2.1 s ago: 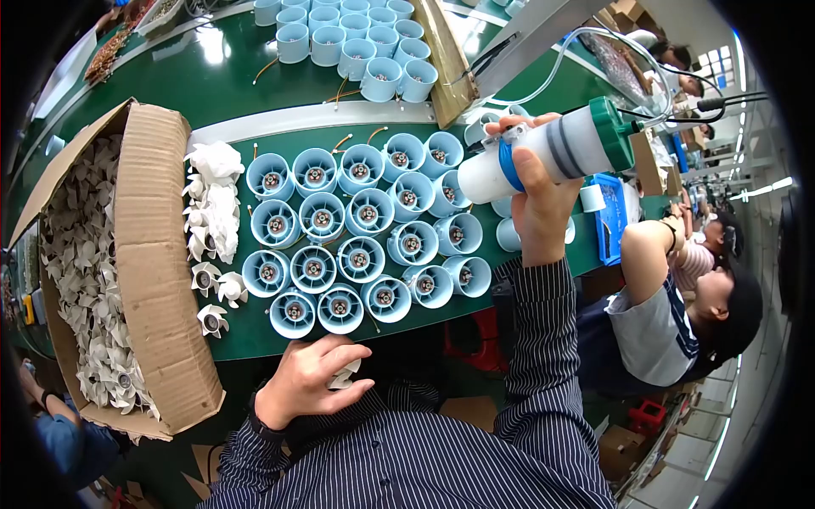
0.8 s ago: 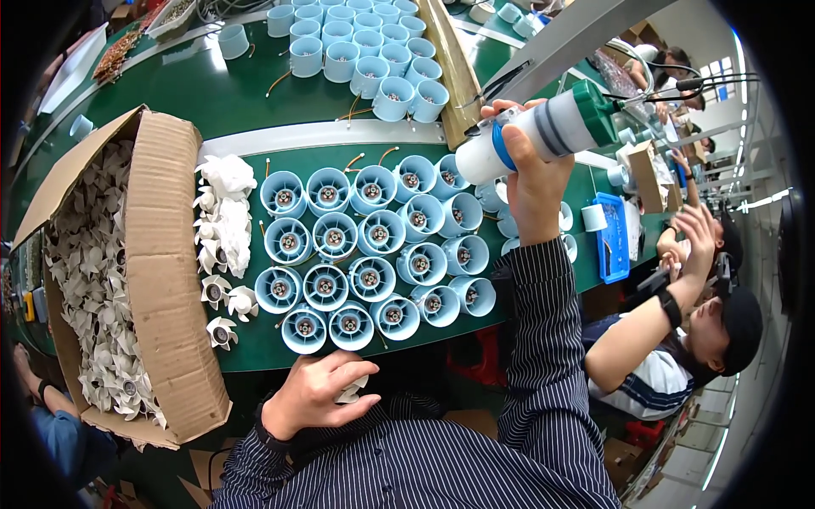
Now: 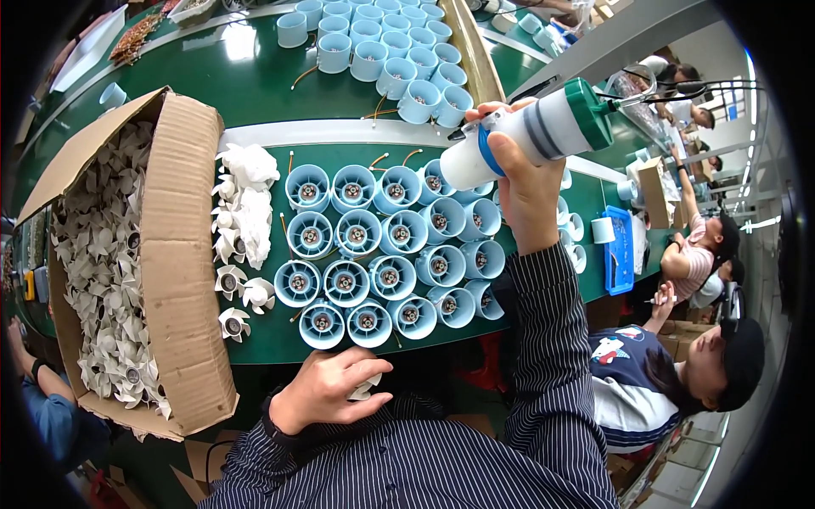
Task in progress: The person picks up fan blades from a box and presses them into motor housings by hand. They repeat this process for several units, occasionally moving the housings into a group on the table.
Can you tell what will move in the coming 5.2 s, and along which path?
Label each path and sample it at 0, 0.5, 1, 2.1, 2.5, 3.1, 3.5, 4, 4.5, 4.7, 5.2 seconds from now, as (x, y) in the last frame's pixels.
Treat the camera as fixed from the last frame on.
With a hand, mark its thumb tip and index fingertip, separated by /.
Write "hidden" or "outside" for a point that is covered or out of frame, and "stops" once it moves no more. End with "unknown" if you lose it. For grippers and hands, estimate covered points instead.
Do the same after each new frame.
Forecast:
white dispenser with green cap: (527, 136) (535, 134) (559, 161) (553, 177) (569, 208) (550, 214) (561, 214) (562, 246) (561, 239) (571, 245) (555, 252)
handful of white fan blades: (364, 384) (366, 382) (368, 378) (367, 375) (362, 372) (361, 366) (361, 363) (356, 351) (355, 347) (355, 347) (376, 340)
left hand: (385, 399)/(386, 368) (387, 396)/(387, 365) (389, 390)/(391, 360) (386, 387)/(389, 357) (383, 384)/(384, 352) unknown
right hand: (488, 136)/(507, 108) (498, 132)/(518, 102) (531, 160)/(549, 124) (523, 184)/(542, 143) (547, 219)/(565, 163) (518, 231)/(542, 173) (532, 229)/(554, 171) (536, 279)/(558, 203) (533, 261)/(558, 196) (549, 268)/(570, 200) (525, 298)/(556, 208)

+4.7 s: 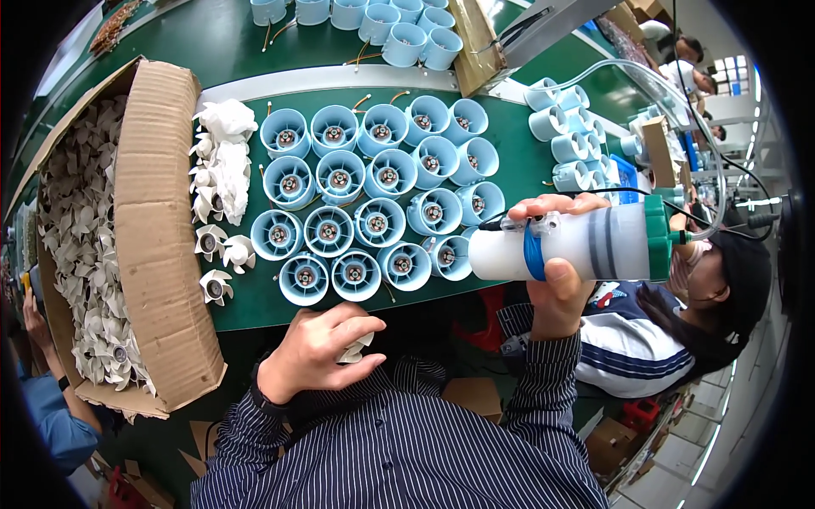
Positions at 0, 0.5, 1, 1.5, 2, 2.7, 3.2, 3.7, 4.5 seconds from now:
white dispenser with green cap: (570, 244) (555, 252) (558, 250) (571, 226) (547, 201) (576, 174) (555, 147) (566, 145) (544, 92)
handful of white fan blades: (355, 347) (376, 340) (379, 339) (386, 342) stops
left hand: (376, 359)/(380, 324) (395, 352)/(401, 317) (399, 351)/(405, 318) (405, 355)/(412, 322) stops
right hand: (549, 267)/(570, 200) (525, 298)/(555, 208) (534, 284)/(563, 204) (547, 252)/(577, 171) (522, 218)/(547, 155) (558, 182)/(574, 124) (533, 143)/(550, 107) (544, 139)/(560, 101) (513, 81)/(536, 56)

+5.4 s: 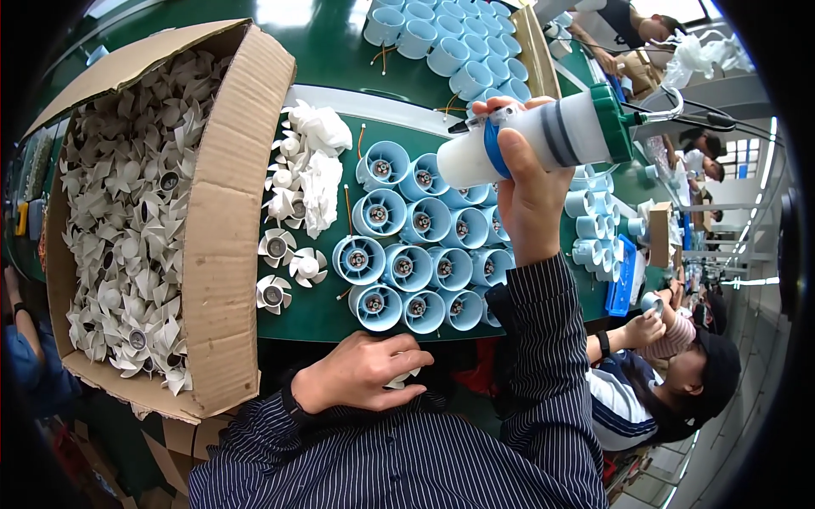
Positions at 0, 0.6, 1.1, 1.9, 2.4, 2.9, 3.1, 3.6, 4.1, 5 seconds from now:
white dispenser with green cap: (535, 140) (538, 145) (545, 188) (549, 201) (524, 244) (521, 245) (535, 250) (535, 297) (533, 296) (487, 289)
handful of white fan blades: (402, 377) (402, 377) (402, 377) (402, 377) (403, 375) (403, 374) (405, 374) (374, 374) (363, 376) (331, 366)
right hand: (502, 135)/(522, 105) (511, 140)/(531, 109) (517, 195)/(537, 142) (520, 208)/(546, 155) (493, 271)/(519, 198) (494, 270)/(515, 195) (512, 277)/(532, 200) (516, 339)/(536, 253) (509, 331)/(531, 251) (455, 325)/(483, 236)

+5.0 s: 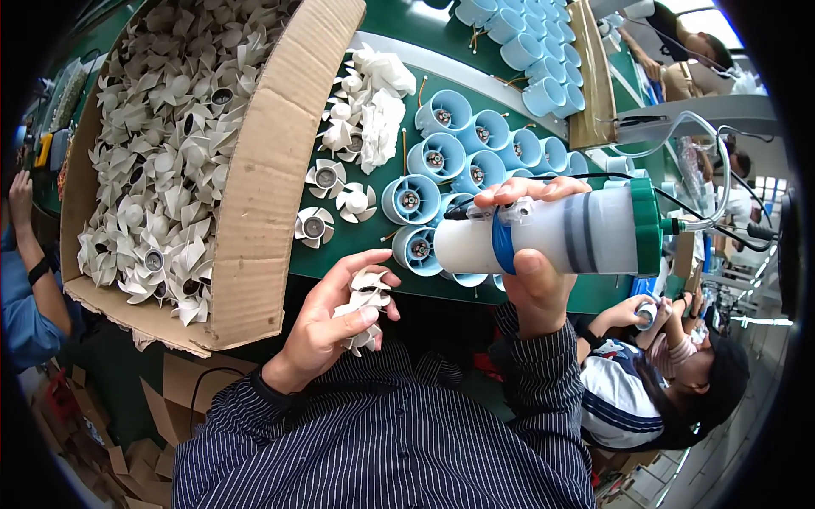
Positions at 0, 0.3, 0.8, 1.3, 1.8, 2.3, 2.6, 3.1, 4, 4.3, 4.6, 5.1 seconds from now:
white dispenser with green cap: (548, 234) (548, 233) (563, 197) (542, 174) (575, 171) (559, 132) (559, 135) (581, 112) (558, 89) (575, 97) (657, 166) (693, 223)
white fan blade: (369, 281) (371, 284) (361, 275) (357, 273) hidden hidden hidden hidden hidden hidden (371, 262) (449, 299)
handful of white fan blades: (363, 312) (366, 313) (360, 307) (353, 299) (366, 283) (374, 282) (375, 282) (373, 281) (376, 282) (374, 280) (364, 295) (432, 332)
left hand: (377, 307)/(386, 253) (380, 311)/(387, 253) (368, 303)/(378, 243) (375, 306)/(379, 243) (387, 286)/(395, 232) (393, 285)/(404, 235) (393, 285)/(403, 234) (392, 287)/(396, 229) (393, 287)/(399, 229) (393, 288)/(397, 224) (385, 309)/(385, 235) (455, 359)/(464, 260)
right hand: (517, 264)/(544, 186) (518, 266)/(545, 187) (540, 220)/(563, 139) (503, 179)/(531, 124) (549, 173)/(572, 115) (531, 118)/(550, 84) (529, 121)/(553, 92) (561, 90)/(574, 63) (529, 64)/(549, 46) (557, 70)/(574, 52) (679, 151)/(679, 128) (667, 251)/(685, 247)

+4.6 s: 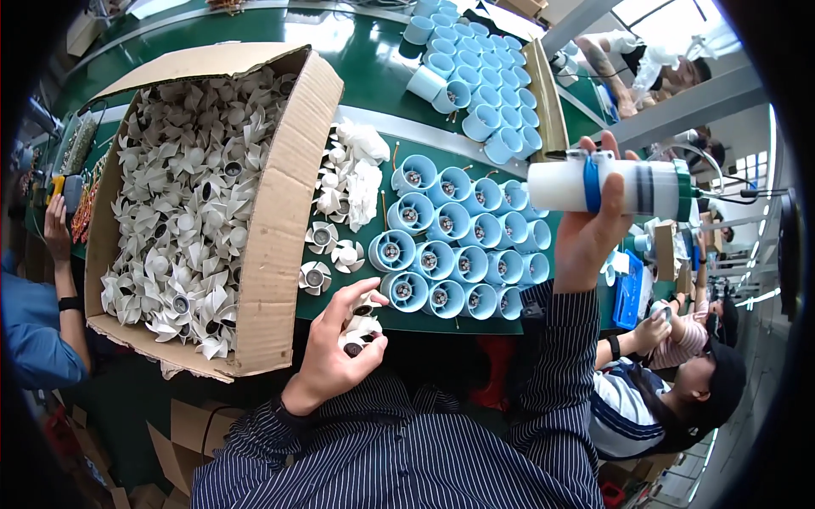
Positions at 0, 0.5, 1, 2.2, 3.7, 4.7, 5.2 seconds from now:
white dispenser with green cap: (609, 187) (678, 243) stops
white fan blade: (364, 304) (431, 328) (490, 335) (522, 300) hidden (534, 302) (534, 302)
white fan blade: hidden hidden hidden (478, 353) (505, 302) (514, 302) (514, 302)
white fan blade: hidden hidden hidden hidden (463, 366) (534, 267) (536, 267)
white fan blade: hidden hidden hidden hidden hidden (452, 369) (461, 354)
handful of white fan blades: (360, 331) (419, 357) (467, 369) (462, 364) (450, 374) hidden hidden
left hand: (379, 343)/(374, 280) (440, 377)/(440, 296) (493, 381)/(488, 309) (474, 375)/(490, 338) (468, 378)/(472, 354) (465, 373)/(473, 362) (476, 362)/(490, 350)
right hand: (614, 172)/(620, 148) (629, 260)/(650, 253) (495, 349)/(506, 339) (531, 303)/(535, 302) (510, 305)/(515, 301) (543, 266)/(544, 267) (534, 267)/(539, 263)

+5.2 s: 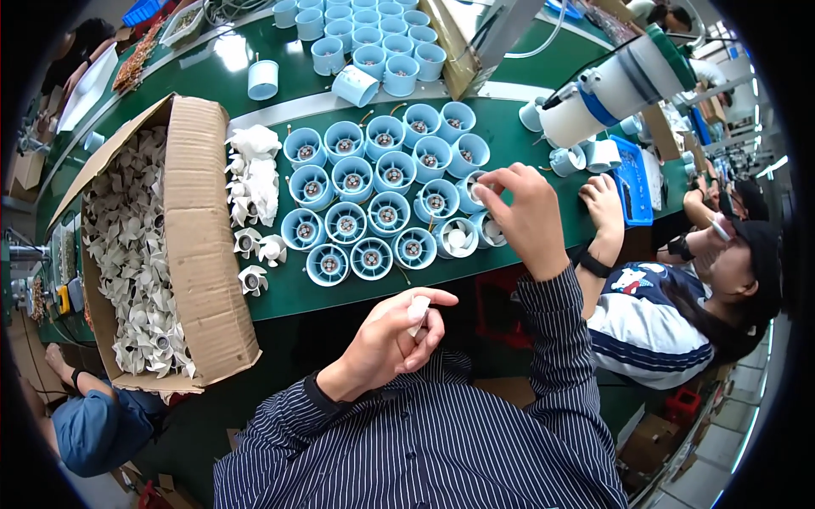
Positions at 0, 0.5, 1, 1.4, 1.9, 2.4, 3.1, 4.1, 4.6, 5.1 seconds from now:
white fan blade: (418, 313) (429, 330) (447, 197) (443, 201) (444, 197) hidden hidden hidden hidden hidden
group of four light blue motor housings: (463, 215) (463, 215) (463, 215) (463, 215) (466, 214) (559, 193) (552, 165) stops
handful of white fan blades: hidden hidden hidden hidden hidden hidden hidden (127, 242) (98, 233) (153, 303)
left hand: (428, 320)/(453, 300) (454, 333)/(444, 264) (412, 345)/(418, 312) (374, 355)/(380, 329) (303, 406)/(297, 367) (188, 377)/(173, 344) (125, 224)/(100, 194) (146, 239)/(127, 214) (108, 224)/(105, 211) (123, 284)/(163, 252)
right hand: (483, 190)/(488, 183) (438, 317)/(435, 307) (464, 190)/(467, 184) (449, 196)/(453, 188) (473, 227)/(466, 206) (561, 199)/(560, 187) (511, 205)/(511, 194) (476, 238)/(476, 232) (479, 233)/(478, 229) (466, 253)/(464, 246)

